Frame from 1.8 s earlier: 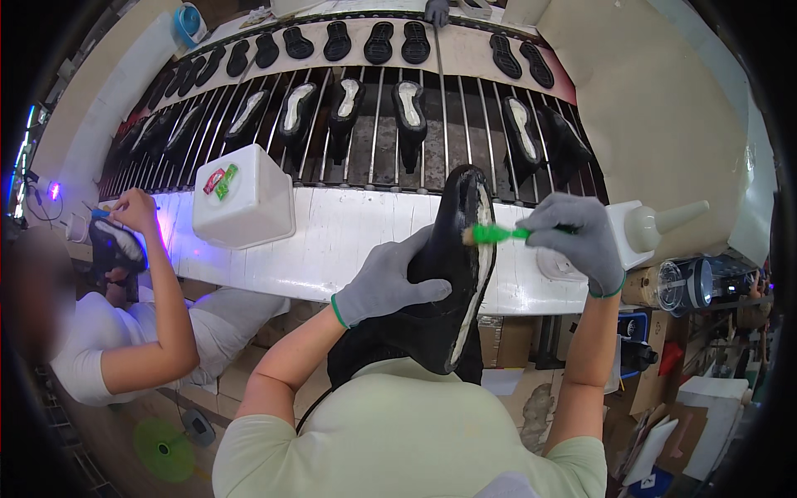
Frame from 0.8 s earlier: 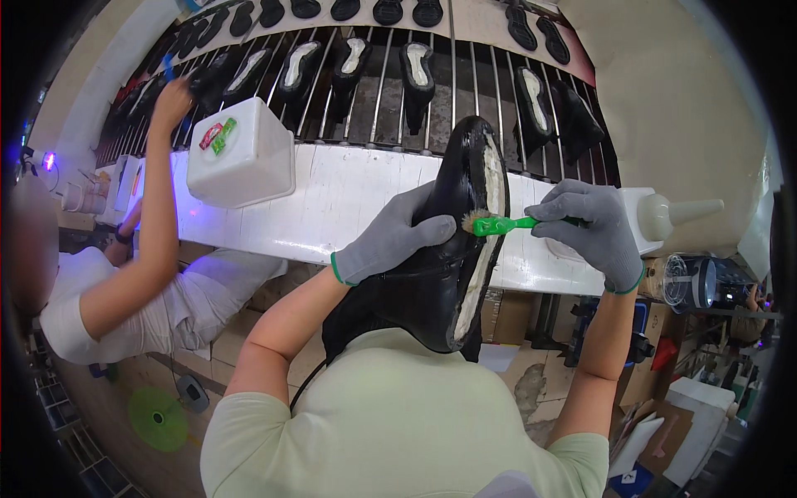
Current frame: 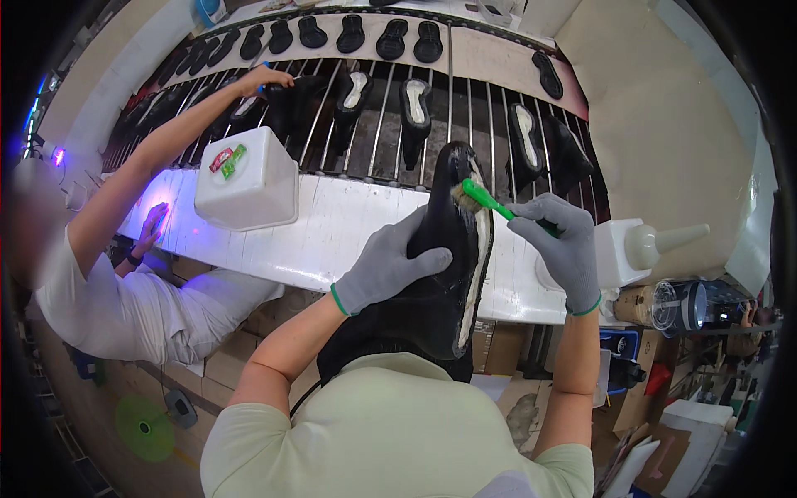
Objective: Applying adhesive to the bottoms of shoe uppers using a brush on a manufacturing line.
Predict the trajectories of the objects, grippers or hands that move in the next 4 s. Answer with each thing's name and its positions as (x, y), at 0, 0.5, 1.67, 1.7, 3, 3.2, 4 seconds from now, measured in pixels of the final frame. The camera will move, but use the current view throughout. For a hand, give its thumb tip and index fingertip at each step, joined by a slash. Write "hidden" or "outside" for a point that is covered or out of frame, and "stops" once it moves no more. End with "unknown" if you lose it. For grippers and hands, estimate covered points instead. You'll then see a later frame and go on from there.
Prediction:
green brush: (486, 199) (486, 204) (474, 309) (473, 309) (476, 299) (474, 294) (470, 292)
black ankle boot: (443, 259) (444, 267) (428, 272) (428, 275) (421, 311) (427, 304) (426, 298)
left hand: (449, 254)/(443, 213) (445, 253)/(447, 222) (421, 218)/(437, 230) (422, 218)/(439, 232) (460, 324)/(472, 320) (454, 260)/(475, 268) (446, 247)/(467, 264)
right hand: (514, 227)/(515, 214) (521, 214)/(516, 200) (501, 310)/(494, 291) (501, 312)/(493, 293) (501, 302)/(493, 282) stops

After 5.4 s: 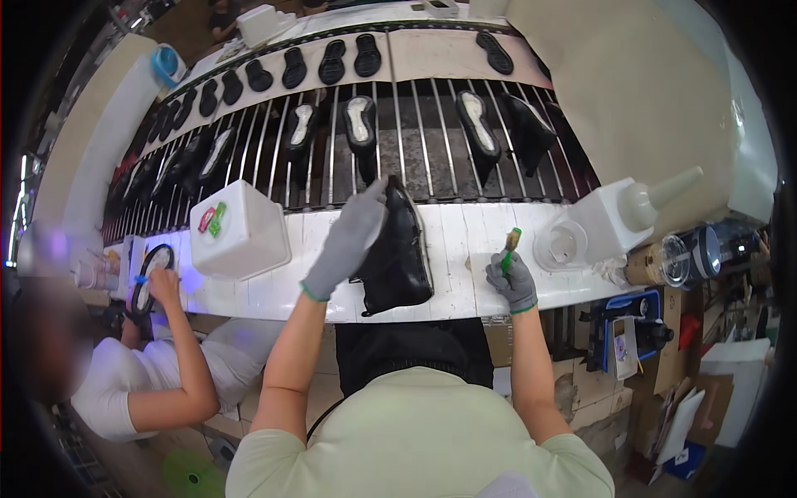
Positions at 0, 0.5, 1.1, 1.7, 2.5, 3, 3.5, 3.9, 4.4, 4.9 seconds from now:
green brush: (511, 249) (503, 249) (503, 249) (504, 249) (507, 249) (507, 250) (515, 244) (555, 134) (531, 119) (583, 154)
black ankle boot: (398, 255) (433, 246) (433, 246) (433, 246) (433, 246) (410, 231) (403, 120) stops
black ankle boot: (528, 131) (528, 131) (528, 131) (528, 131) (528, 131) (528, 131) (528, 131) (528, 131) (517, 122) (506, 129)
left hand: (381, 211)/(385, 183) (246, 302)/(436, 192) (332, 341)/(429, 187) (421, 354)/(432, 180) (409, 310)/(396, 235) (403, 266)/(388, 211) (442, 188)/(389, 154) (429, 208)/(404, 178) (435, 210)/(421, 184) (456, 214)/(445, 178)
right hand: (509, 259)/(499, 270) (503, 260)/(489, 262) (503, 261)/(489, 263) (504, 258)/(493, 265) (505, 261)/(492, 262) (505, 258)/(495, 266) (516, 255)/(500, 252) (533, 148)/(553, 144) (517, 137)/(536, 123) (530, 179)/(550, 139)

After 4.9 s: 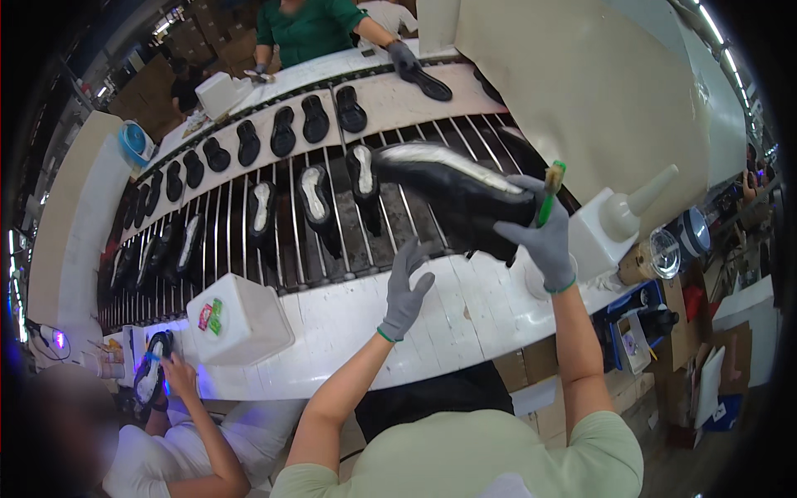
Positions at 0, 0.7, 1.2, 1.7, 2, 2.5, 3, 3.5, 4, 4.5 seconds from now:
green brush: (549, 193) (553, 273) (554, 278) (567, 275) (578, 293) stops
black ankle boot: (463, 193) (355, 339) (364, 349) (374, 335) (391, 319) (412, 326) stops
left hand: (433, 274)/(416, 239) (392, 348)/(372, 329) (396, 361)/(382, 343) (401, 349)/(382, 330) (372, 287)/(362, 278) (508, 353)/(494, 286) (523, 292)/(506, 290) (526, 262)/(523, 251) (556, 392)/(546, 305) (475, 333)/(462, 336)
right hand: (499, 229)/(513, 181) (567, 283)/(567, 282) (564, 291)/(569, 288) (575, 290)/(578, 285) (529, 253)/(535, 250) (450, 262)/(454, 254) (443, 257)/(442, 242) (440, 260)/(443, 248) (445, 250)/(446, 243) (482, 240)/(485, 242)

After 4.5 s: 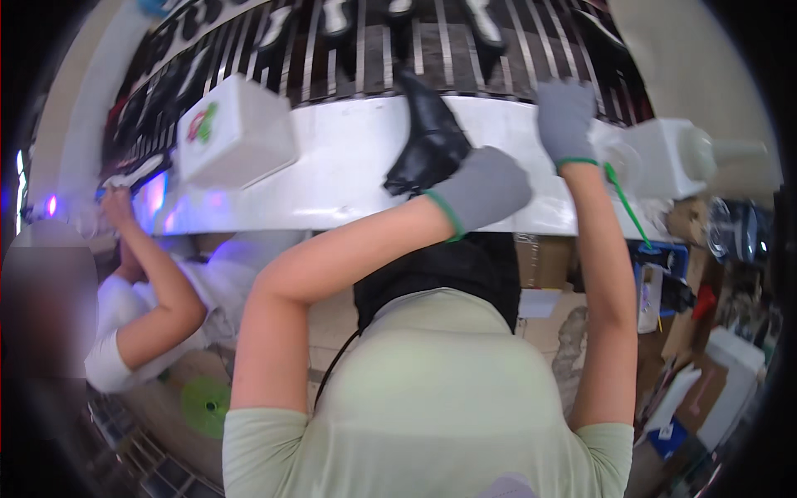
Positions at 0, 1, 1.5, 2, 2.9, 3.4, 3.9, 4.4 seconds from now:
green brush: (625, 202) (612, 186) (605, 178) (605, 179) (460, 232) (487, 177) (496, 148) (480, 216)
black ankle boot: (427, 139) (427, 139) (420, 155) (376, 190) (439, 213) stops
left hand: (513, 193)/(496, 192) (504, 192)/(514, 136) (413, 120)/(405, 122) (407, 219)/(395, 183) (465, 223)/(436, 178) (478, 235)/(425, 191) (470, 224)/(429, 188) (455, 212)/(429, 178)
right hand: (543, 97)/(545, 102) (581, 133)/(588, 136) (613, 196)/(619, 195) (610, 197)/(606, 204) (490, 258)/(482, 231) (504, 202)/(504, 194) (517, 172)/(517, 168) (502, 238)/(496, 216)

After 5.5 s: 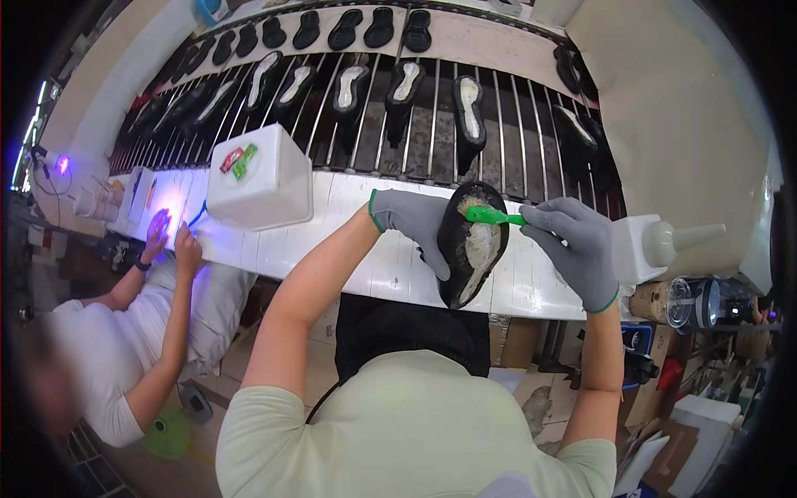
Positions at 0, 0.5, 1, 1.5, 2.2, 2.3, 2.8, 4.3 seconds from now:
green brush: (496, 217) (490, 234) (589, 273) (580, 280) (516, 295) (518, 280) (530, 208) (510, 303)
black ankle boot: (472, 244) (469, 235) (403, 208) (362, 236) (477, 259) (480, 257) (481, 270) (465, 270)
left hand: (432, 278)/(463, 251) (436, 263)/(469, 240) (377, 221)/(395, 192) (342, 204)/(387, 212) (464, 232)/(472, 223) (473, 234)/(477, 222) (485, 279)/(478, 223) (464, 223)/(469, 224)
right hand: (528, 230)/(528, 213) (528, 241)/(524, 225) (593, 290)/(597, 290) (585, 290)/(576, 290) (539, 306)/(540, 284) (541, 299)/(540, 277) (549, 237)/(550, 220) (541, 306)/(533, 288)

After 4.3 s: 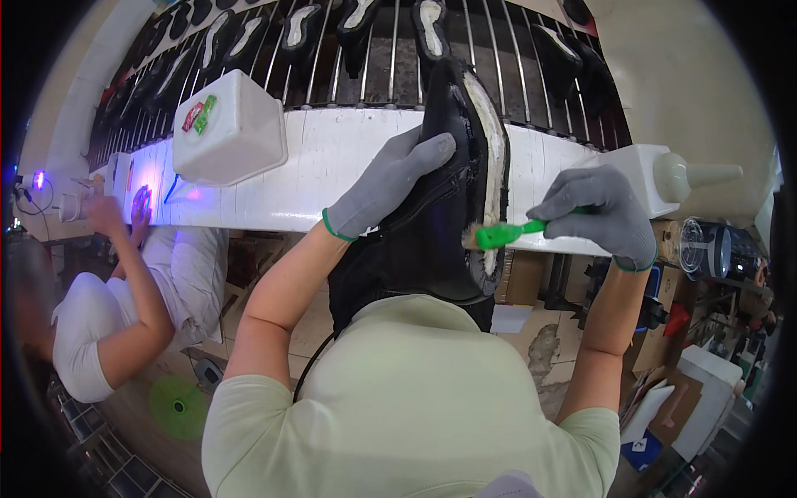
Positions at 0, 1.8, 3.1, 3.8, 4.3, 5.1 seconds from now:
green brush: (511, 232) (481, 190) (583, 159) (608, 64) (600, 66) (627, 138)
black ankle boot: (455, 193) (443, 222) (465, 80) (476, 31) stops
black ankle boot: (598, 82) (598, 82) (598, 82) (598, 82) (582, 63) (461, 124)
left hand: (448, 138)/(458, 144) (470, 157)/(501, 174) (470, 99)/(465, 69) (474, 119)/(446, 48) (390, 142)/(356, 85) (468, 141)/(455, 115)
right hand: (547, 236)/(536, 214) (518, 200)/(506, 182) (581, 187)/(571, 175) (586, 76)/(604, 73) (582, 77)/(604, 68) (628, 178)/(630, 156)

